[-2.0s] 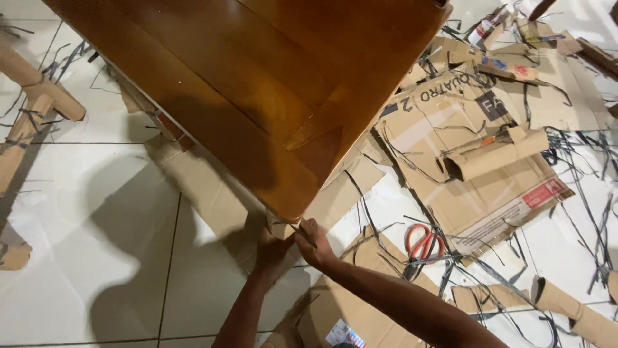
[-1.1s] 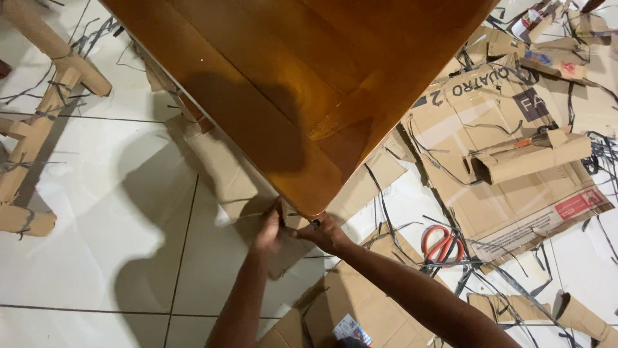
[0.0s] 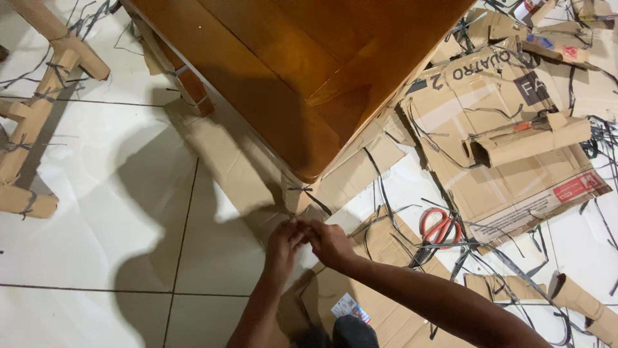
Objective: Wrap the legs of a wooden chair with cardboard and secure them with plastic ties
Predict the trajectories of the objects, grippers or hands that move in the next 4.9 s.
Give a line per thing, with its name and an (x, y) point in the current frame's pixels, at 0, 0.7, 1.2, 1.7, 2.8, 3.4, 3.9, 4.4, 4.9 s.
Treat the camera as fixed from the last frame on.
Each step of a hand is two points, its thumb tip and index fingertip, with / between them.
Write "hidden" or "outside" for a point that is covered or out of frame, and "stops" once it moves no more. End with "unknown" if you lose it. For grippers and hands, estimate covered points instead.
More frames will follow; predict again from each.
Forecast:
short black plastic tie: (301, 224) (296, 224) (296, 225) (300, 225) (294, 217) stops
left hand: (296, 218)/(298, 223) (302, 232)/(301, 233) (301, 231)/(298, 227) (290, 221)/(294, 226) (294, 216)/(296, 220) (291, 221)/(292, 231) (278, 216)/(294, 217) (294, 222)/(298, 223) (285, 211)/(286, 223)
right hand: (308, 233)/(305, 233) (296, 226)/(301, 228) (300, 233)/(306, 238) (311, 247)/(322, 252) (297, 226)/(302, 222) (296, 222)/(299, 223) (301, 220)/(305, 225) stops

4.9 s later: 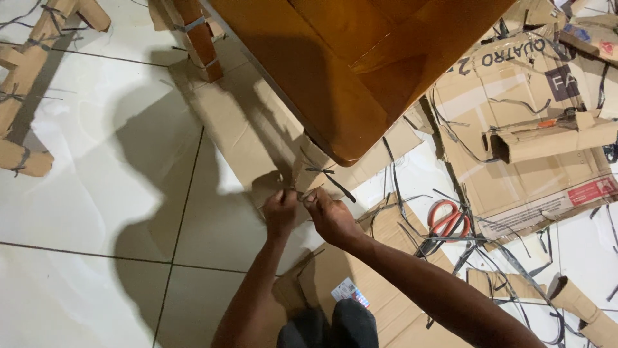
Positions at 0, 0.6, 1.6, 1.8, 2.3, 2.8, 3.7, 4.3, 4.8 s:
left hand: (291, 192)/(291, 204) (277, 184)/(279, 198) (273, 155)/(277, 158) (269, 156)/(277, 157) (270, 182)/(280, 196) (280, 197)/(283, 203) (301, 198)/(267, 180) (301, 202)/(283, 177) (298, 205)/(280, 184)
right hand: (308, 206)/(310, 207) (325, 211)/(329, 213) (288, 200)/(303, 213) (300, 204)/(315, 218) (313, 192)/(321, 206) (319, 206)/(323, 204) (311, 206)/(307, 206) (307, 213)/(311, 215) (302, 202)/(311, 204)

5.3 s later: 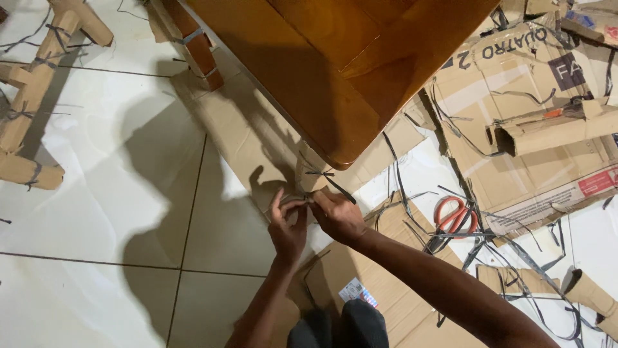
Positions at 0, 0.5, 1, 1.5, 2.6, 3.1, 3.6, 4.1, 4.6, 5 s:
short black plastic tie: (306, 197) (305, 197) (303, 199) (305, 197) (299, 192) (294, 192) (297, 193) (296, 194) (301, 196) (296, 192)
left hand: (303, 206)/(281, 189) (306, 207)/(294, 201) (300, 202)/(300, 206) (286, 184)/(288, 192) (281, 170)/(288, 177) (272, 165)/(278, 181) (281, 178)/(281, 176) (289, 184)/(285, 179) (292, 193)/(287, 194) (300, 197)/(283, 187)
right hand: (310, 201)/(317, 206) (311, 205)/(316, 211) (313, 202)/(315, 205) (326, 213)/(327, 210) (307, 202)/(312, 211) (327, 240)/(335, 246) (324, 210)/(333, 213) (300, 205)/(308, 212) (313, 208)/(319, 215) (331, 199)/(331, 204)

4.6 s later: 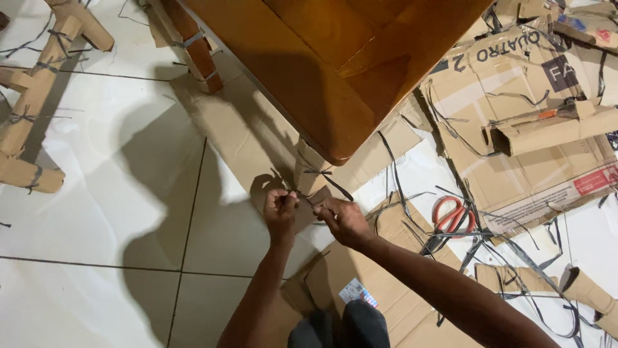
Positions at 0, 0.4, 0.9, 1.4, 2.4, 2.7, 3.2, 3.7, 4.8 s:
long black plastic tie: (394, 162) (394, 162) (395, 167) (400, 170) (399, 306) stops
thin black plastic tie: hidden hidden hidden hidden hidden hidden (454, 223) (457, 217) (486, 234)
left hand: (294, 194)/(289, 195) (302, 198)/(285, 188) (330, 178)/(301, 159) (329, 177)/(311, 153) (322, 190)/(291, 167) (347, 238)/(341, 237) (376, 239)/(377, 234) (442, 223)/(434, 214) (477, 221)/(477, 231)
right hand: (315, 208)/(320, 215) (333, 199)/(333, 205) (391, 196)/(393, 190) (403, 181)/(403, 183) (423, 253)/(425, 257) (464, 232)/(458, 238) (454, 222)/(454, 224) (465, 219)/(463, 219) (499, 243)/(496, 250)

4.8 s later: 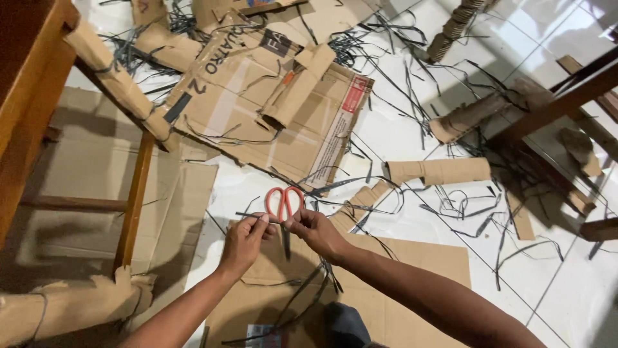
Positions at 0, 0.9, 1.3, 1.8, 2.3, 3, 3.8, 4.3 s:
thin black plastic tie: (276, 220) (182, 227) (114, 282) (119, 285) (110, 294) (125, 317) outside (114, 344)
left hand: (266, 216)/(276, 220) (165, 294)/(168, 291) (75, 344)/(82, 339) (75, 305)/(93, 290) (70, 306)/(75, 310) (91, 332)/(100, 331) (96, 333)/(109, 332) (120, 331)/(122, 330)
right hand: (283, 223)/(289, 227) (189, 238)/(193, 240) (118, 264)/(114, 271) (118, 282)/(112, 290) (92, 302)/(81, 306) (125, 311)/(127, 314) outside (97, 335)/(106, 332)

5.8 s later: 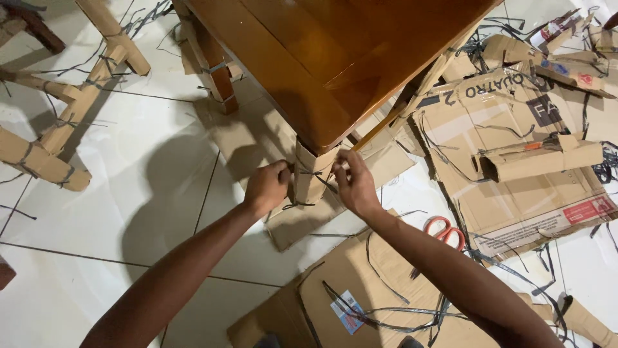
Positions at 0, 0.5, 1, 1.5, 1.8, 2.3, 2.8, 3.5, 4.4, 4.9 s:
thin black plastic tie: (330, 175) (326, 178) (313, 206) (309, 211) (308, 215) (307, 204) (305, 200) (302, 201) (303, 198) (306, 203)
left hand: (286, 170)/(286, 177) (286, 171)/(287, 173) (295, 196)/(297, 202) (316, 198)/(312, 200) (314, 202)/(312, 206) (312, 211)/(313, 211) (305, 203)/(301, 197) (294, 188)/(302, 202) (298, 198)/(303, 199) (300, 208)/(299, 208)
right hand: (335, 168)/(335, 161) (333, 170)/(334, 171) (327, 207)/(321, 208) (308, 220)/(306, 229) (309, 225)/(309, 232) (304, 199)/(304, 203) (310, 206)/(311, 209) stops

